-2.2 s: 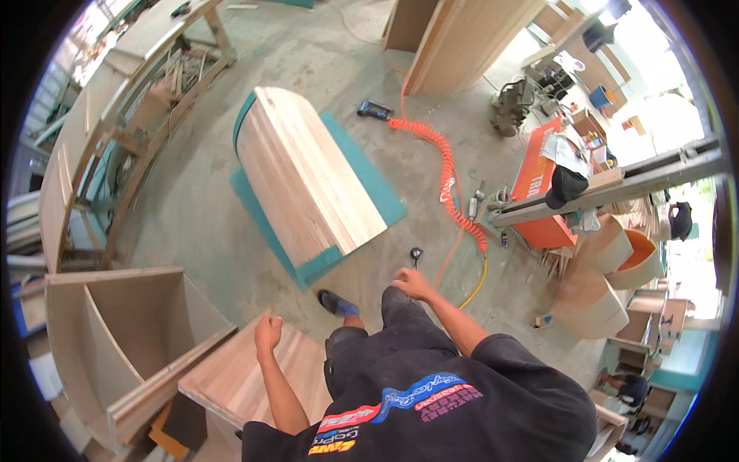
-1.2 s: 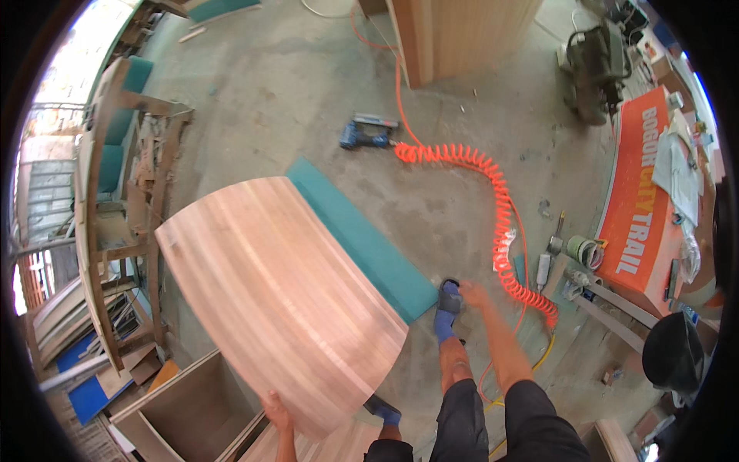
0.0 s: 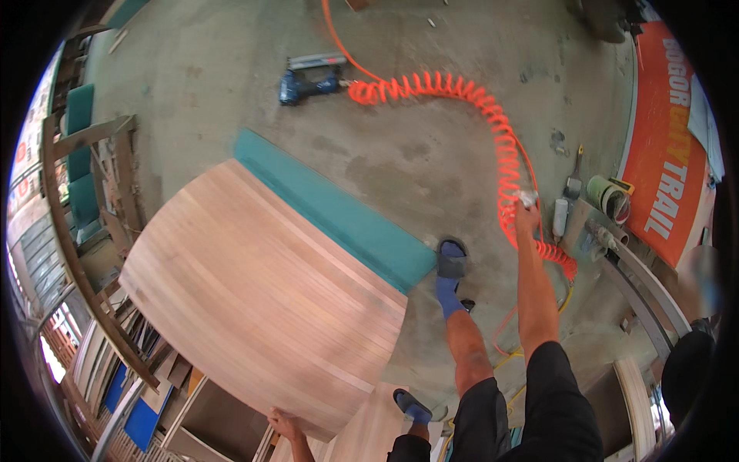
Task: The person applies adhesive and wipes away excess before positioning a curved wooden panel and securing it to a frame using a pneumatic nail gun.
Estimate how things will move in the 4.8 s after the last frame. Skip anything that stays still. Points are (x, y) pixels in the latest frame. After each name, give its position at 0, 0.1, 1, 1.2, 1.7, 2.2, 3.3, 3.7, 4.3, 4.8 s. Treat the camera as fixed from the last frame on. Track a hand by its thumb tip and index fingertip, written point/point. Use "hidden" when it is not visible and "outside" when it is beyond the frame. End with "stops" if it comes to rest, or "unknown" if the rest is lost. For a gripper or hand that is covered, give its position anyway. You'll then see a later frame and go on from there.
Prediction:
white plastic glue pouch: (525, 203) (531, 225) hidden hidden hidden hidden (121, 422) (196, 330) (207, 328) (169, 281)
left hand: (271, 407)/(277, 408) (275, 402)/(280, 405) (349, 435)/(355, 431) (316, 453)/(321, 445) outside (238, 456)/(235, 439) (126, 287)/(123, 270) (123, 271)/(127, 255) (127, 269)/(137, 256) (130, 267)/(148, 263)
right hand: (516, 200)/(517, 200) (527, 212)/(528, 207) (295, 454)/(306, 448) outside outside (192, 440)/(201, 438) (158, 392)/(163, 384) (178, 336)/(184, 328) (171, 338)/(178, 332) (125, 289)/(134, 287)

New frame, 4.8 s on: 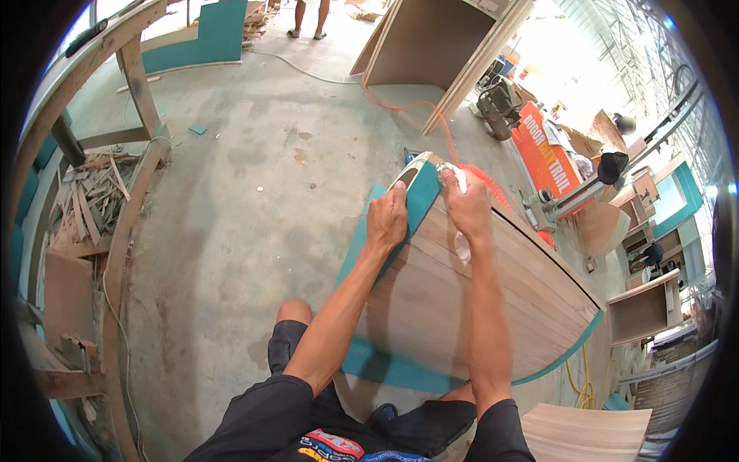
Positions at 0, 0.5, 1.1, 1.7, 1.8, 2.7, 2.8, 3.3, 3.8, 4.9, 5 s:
white plastic glue pouch: (460, 208) (450, 174) (438, 217) (425, 226) (417, 234) (365, 294) (353, 307) (335, 326) (334, 335) (567, 346) (578, 330)
left hand: (400, 180)/(402, 204) (391, 183)/(402, 205) (383, 182)/(404, 201) (369, 179)/(398, 198) (348, 186)/(384, 198) (279, 299)/(298, 300) (277, 303)/(294, 305) (271, 309)/(292, 309) (278, 310)/(296, 313) (338, 301)/(342, 303) (323, 301)/(325, 305)
right hand: (448, 170)/(452, 181) (442, 167)/(453, 181) (428, 193)/(427, 204) (417, 208)/(417, 218) (410, 225)/(411, 233) (359, 292)/(370, 296) (349, 303)/(358, 305) (336, 328)/(339, 326) (331, 330)/(334, 330) (588, 326)/(582, 326) (593, 314)/(588, 316)

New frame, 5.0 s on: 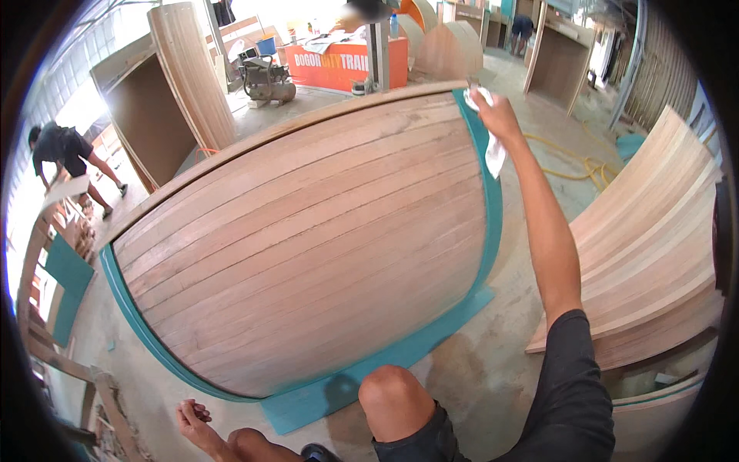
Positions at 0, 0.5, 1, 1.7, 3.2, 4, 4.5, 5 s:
white plastic glue pouch: (486, 129) (493, 141) (505, 224) (484, 294) (463, 321) (461, 325) (508, 248) (502, 170)
left hand: (179, 399)/(191, 400) (197, 397)/(209, 402) (215, 383)/(228, 390) (220, 382)/(231, 389) (227, 378)/(235, 383) (229, 378)/(237, 384) (232, 376)/(241, 382) (235, 374)/(244, 381)
right hand: (472, 94)/(477, 104) (474, 109)/(485, 121) (501, 194)/(499, 202) (496, 266)/(485, 274) (481, 294)/(471, 300) (476, 298)/(468, 304) (511, 214)/(499, 222) (488, 134)/(496, 150)

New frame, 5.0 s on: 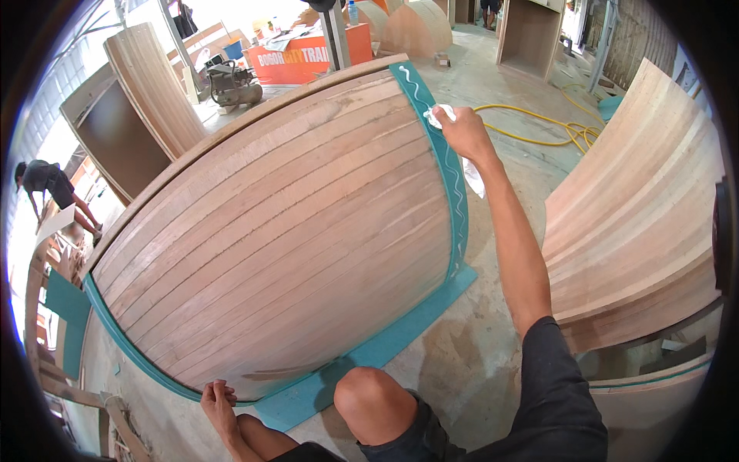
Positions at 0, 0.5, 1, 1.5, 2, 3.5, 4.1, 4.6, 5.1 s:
white plastic glue pouch: (456, 144) (465, 171) (475, 212) (467, 165) (471, 178) (503, 297) (504, 319) stops
left hand: (215, 379)/(224, 385) (216, 378)/(227, 383) (220, 377)/(230, 382) (223, 376)/(232, 380) (224, 375)/(234, 380) (232, 378)/(239, 383) (254, 410)/(239, 403) (254, 441)/(246, 430) outside
right hand: (434, 107)/(448, 124) (452, 134)/(455, 143) (467, 180)/(467, 187) (454, 129)/(457, 137) (459, 143)/(458, 150) (497, 308)/(515, 293) (464, 344)/(472, 329) (475, 379)/(476, 391) (558, 446)/(562, 441)

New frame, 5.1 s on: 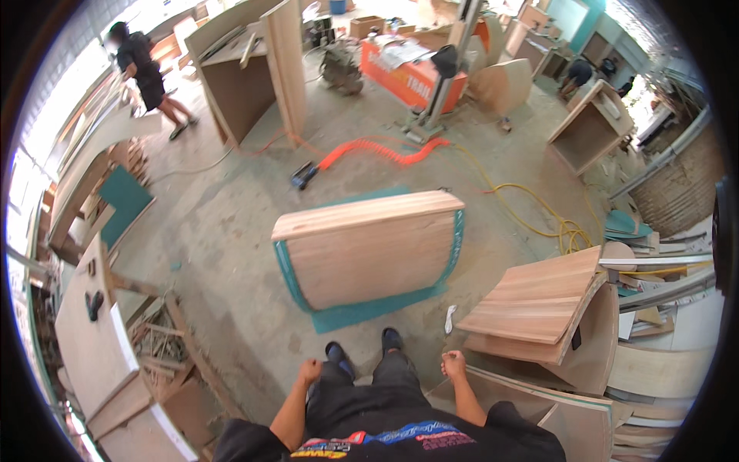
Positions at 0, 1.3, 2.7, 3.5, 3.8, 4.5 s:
white plastic glue pouch: (449, 319) (449, 319) (431, 374) hidden hidden hidden
left hand: (319, 362)/(316, 366) (313, 357)/(313, 362) (394, 331)/(380, 312) (404, 332)/(396, 327) (388, 312)/(377, 313) (433, 295)/(422, 300)
right hand: (443, 353)/(445, 354) (437, 398)/(434, 400) (420, 377)/(428, 383) (471, 358)/(468, 360) (465, 373)/(462, 376) (509, 313)/(505, 315)

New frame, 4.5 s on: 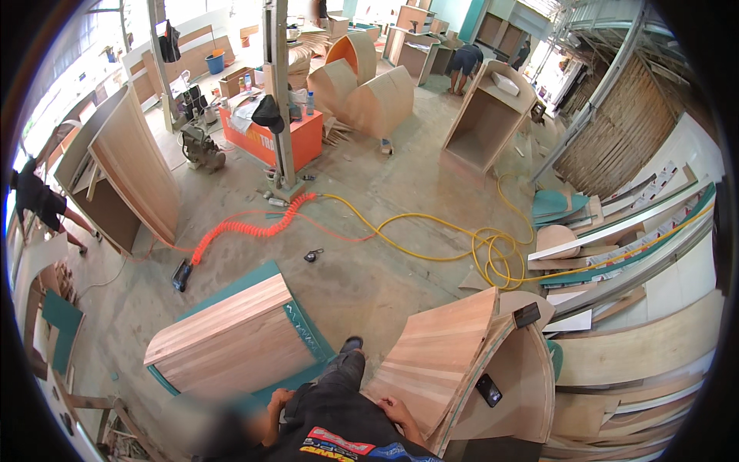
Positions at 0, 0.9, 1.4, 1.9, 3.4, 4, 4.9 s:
blue pneumatic nail gun: (181, 275) (181, 275) (181, 275) (181, 275) (177, 279) (166, 243) hidden
orange coiled air hose: (245, 229) (245, 229) (245, 229) (245, 229) (225, 225) (186, 207) (153, 196)
left hand: (296, 390)/(290, 394) (312, 285)/(312, 292) (299, 294)/(297, 299) (310, 279)/(315, 286) (227, 245)/(235, 258) (252, 211)/(257, 211) (261, 187)/(262, 188)
right hand: (378, 401)/(379, 400) (422, 293)/(422, 297) (392, 219)/(392, 223) (359, 196)/(360, 199) (187, 276)/(179, 276) (168, 243)/(170, 241) (216, 223)/(214, 226)

